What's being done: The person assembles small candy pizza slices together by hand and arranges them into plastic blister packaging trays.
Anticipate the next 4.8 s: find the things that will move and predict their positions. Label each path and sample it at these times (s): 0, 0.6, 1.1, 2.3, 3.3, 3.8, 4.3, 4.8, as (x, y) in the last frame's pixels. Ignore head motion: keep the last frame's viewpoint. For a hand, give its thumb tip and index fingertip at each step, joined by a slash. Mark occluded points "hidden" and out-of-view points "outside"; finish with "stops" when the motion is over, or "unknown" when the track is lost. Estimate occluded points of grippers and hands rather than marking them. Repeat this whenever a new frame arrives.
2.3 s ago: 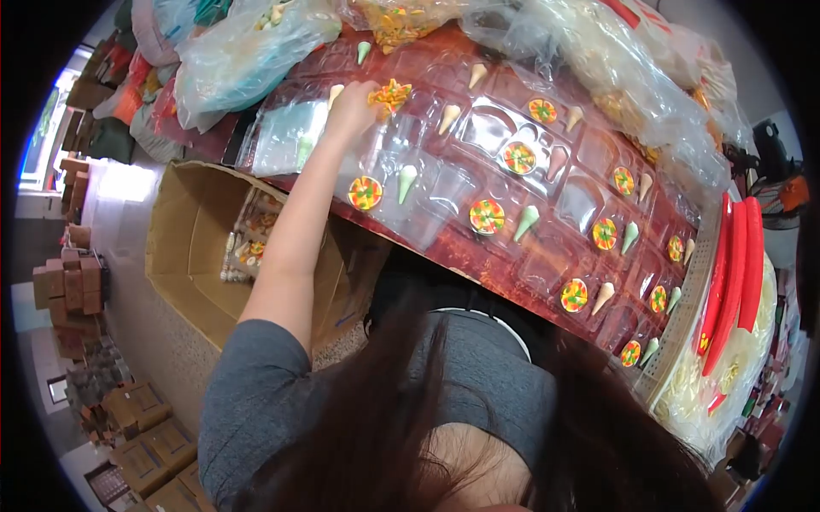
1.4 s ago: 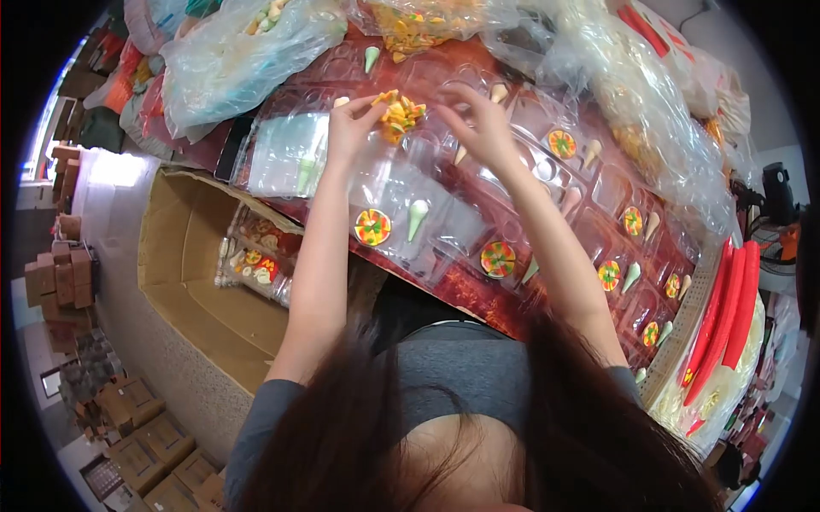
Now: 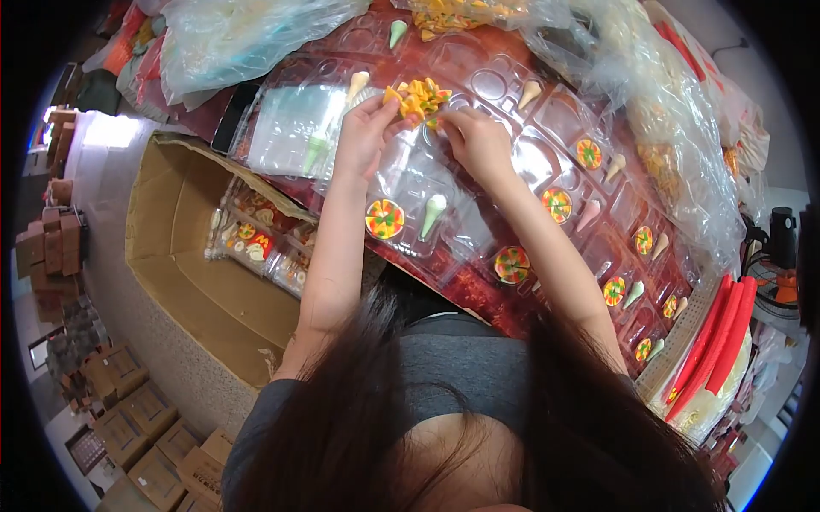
bunch of candy pizza slices: (392, 97) (400, 115) (415, 125) (400, 126) (396, 127) (404, 122) (410, 122) (425, 130)
left hand: (396, 103)/(403, 97) (410, 122)/(412, 112) (416, 130)/(423, 116) (406, 129)/(409, 118) (400, 131)/(404, 122) (407, 124)/(409, 116) (413, 126)/(413, 115) (429, 137)/(426, 124)
right hand: (443, 129)/(445, 121) (452, 116)/(454, 113) (449, 120)/(453, 122) (446, 134)/(452, 137) (454, 137)/(462, 140) (451, 144)/(457, 145) (449, 144)/(455, 143) (442, 142)/(445, 142)

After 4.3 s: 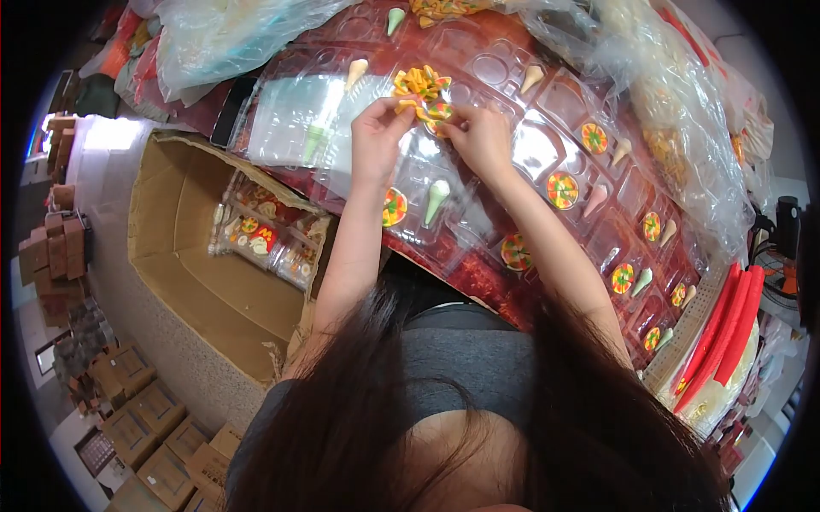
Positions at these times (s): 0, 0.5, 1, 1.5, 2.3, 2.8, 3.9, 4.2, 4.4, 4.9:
bunch of candy pizza slices: (410, 106) (425, 113) (415, 109) (433, 121) (456, 126) (493, 153) (493, 204) (406, 139) (419, 125) (433, 114)
left hand: (413, 110)/(412, 99) (429, 120)/(426, 108) (423, 117)/(426, 108) (437, 130)/(438, 121) (455, 133)/(458, 128) (484, 159)/(489, 148) (489, 213)/(492, 203) (411, 151)/(411, 135) (419, 137)/(420, 119) (431, 126)/(431, 116)
right hand: (451, 129)/(457, 128) (443, 125)/(446, 125) (466, 120)/(461, 128) (453, 130)/(448, 123) (663, 440)/(663, 436) (583, 442)/(582, 442) (514, 232)/(517, 213) (505, 146)/(502, 138) (476, 117)/(477, 118) (470, 126)/(477, 126)

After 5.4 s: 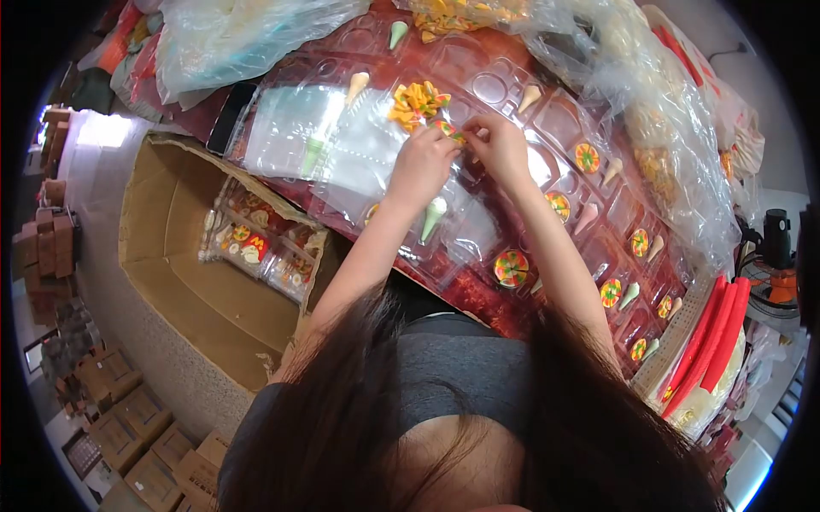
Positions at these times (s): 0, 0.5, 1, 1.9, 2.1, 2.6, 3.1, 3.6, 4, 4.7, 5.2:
bunch of candy pizza slices: hidden hidden hidden hidden hidden hidden hidden hidden (430, 98) (397, 79) (473, 104)
left hand: (452, 151)/(454, 146) (438, 148)/(431, 139) (425, 140)/(421, 126) (427, 132)/(420, 128) (430, 131)/(424, 127) (393, 120)/(394, 116) (410, 132)/(407, 129) (445, 191)/(450, 177) (415, 104)/(430, 81) (393, 78)/(397, 69) (470, 115)/(473, 103)
right hand: (470, 139)/(472, 134) (460, 137)/(462, 131) (455, 142)/(452, 135) (456, 145)/(455, 139) (458, 144)/(456, 138) (462, 144)/(458, 139) (464, 149)/(461, 141) (506, 242)/(504, 234) (648, 419)/(653, 414) (676, 456)/(690, 455) (499, 116)/(500, 95)

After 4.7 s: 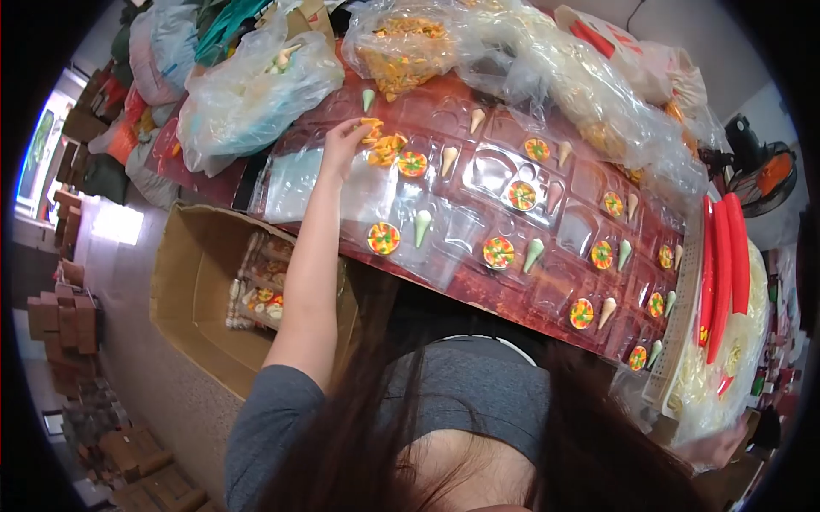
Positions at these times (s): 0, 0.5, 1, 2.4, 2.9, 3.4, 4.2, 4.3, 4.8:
bunch of candy pizza slices: (372, 128) (421, 123) (418, 121) (417, 120) (417, 123) (415, 121) (416, 122) (418, 121) (414, 111)
left hand: (368, 128)/(370, 121) (422, 132)/(422, 124) (412, 120)/(413, 114) (420, 120)/(419, 115) (419, 123)/(417, 120) (415, 120)/(415, 119) (420, 120)/(421, 116) (420, 121)/(420, 113) (418, 117)/(416, 102)
right hand: (735, 378)/(750, 368) (439, 123)/(436, 110) (461, 113)/(457, 113) (443, 112)/(442, 107) (440, 116)/(438, 110) (437, 116)/(442, 113) (429, 102)/(429, 106) (432, 96)/(431, 102) (428, 113)/(431, 115)

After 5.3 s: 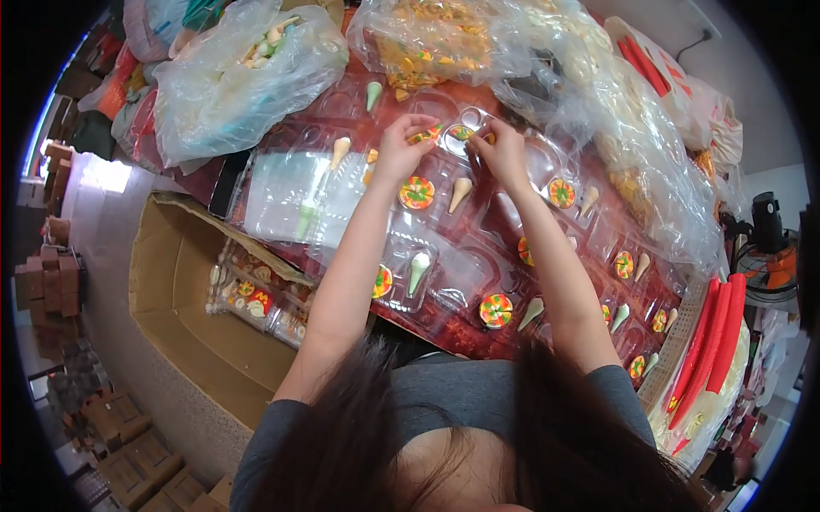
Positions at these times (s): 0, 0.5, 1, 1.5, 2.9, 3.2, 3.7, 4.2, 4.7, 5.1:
bunch of candy pizza slices: (425, 134) (427, 137) (429, 140) (415, 135) (432, 144) (420, 153) (422, 145) (451, 145) (456, 142) (459, 142)
left hand: (430, 145)/(431, 123) (434, 149)/(435, 119) (437, 149)/(437, 117) (428, 139)/(425, 126) (429, 143)/(433, 143) (425, 147)/(427, 148) (413, 137)/(416, 136) (428, 138)/(431, 140) (430, 138)/(430, 139) (448, 160)/(445, 154)
right hand: (474, 139)/(482, 139) (475, 137)/(484, 139) (452, 133)/(455, 142) (458, 139)/(464, 137) (450, 145)/(448, 145) (466, 145)/(467, 143) (465, 143)/(463, 140) (445, 154)/(446, 147) (466, 157)/(470, 153) (473, 149)/(482, 147)

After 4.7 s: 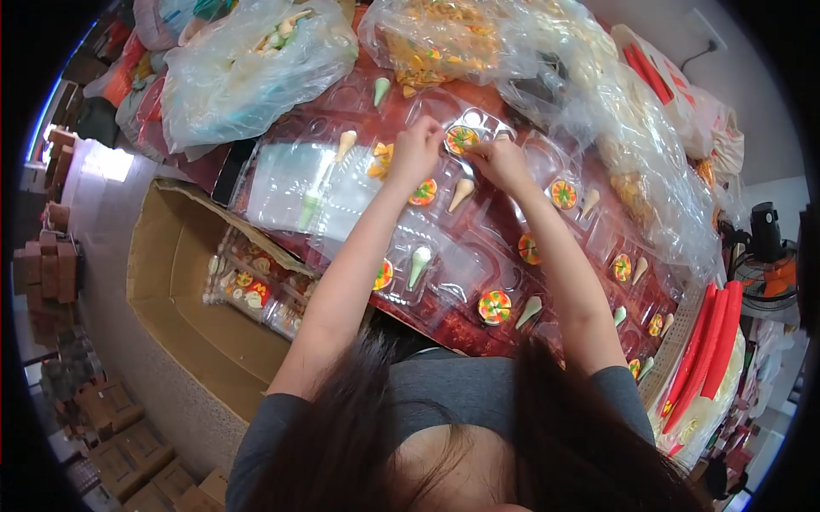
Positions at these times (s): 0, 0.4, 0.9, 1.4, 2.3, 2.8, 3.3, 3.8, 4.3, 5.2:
single candy pizza slice: hidden hidden hidden hidden (465, 134) (580, 360) (595, 427) (542, 359) (430, 318) hidden
left hand: (436, 135)/(436, 136) (452, 156)/(449, 150) (452, 152)/(446, 145) (450, 147)/(446, 146) (453, 132)/(461, 133) (590, 348)/(597, 351) (604, 416)/(606, 426) (539, 366)/(554, 341) (421, 325)/(420, 302) (391, 170)/(399, 154)
right hand: (470, 154)/(474, 151) (477, 147)/(486, 146) (475, 147)/(484, 147) (467, 140)/(473, 139) (502, 151)/(496, 157) (595, 367)/(602, 364) outside (592, 452)/(596, 451) (567, 368)/(585, 345) (406, 114)/(407, 112)

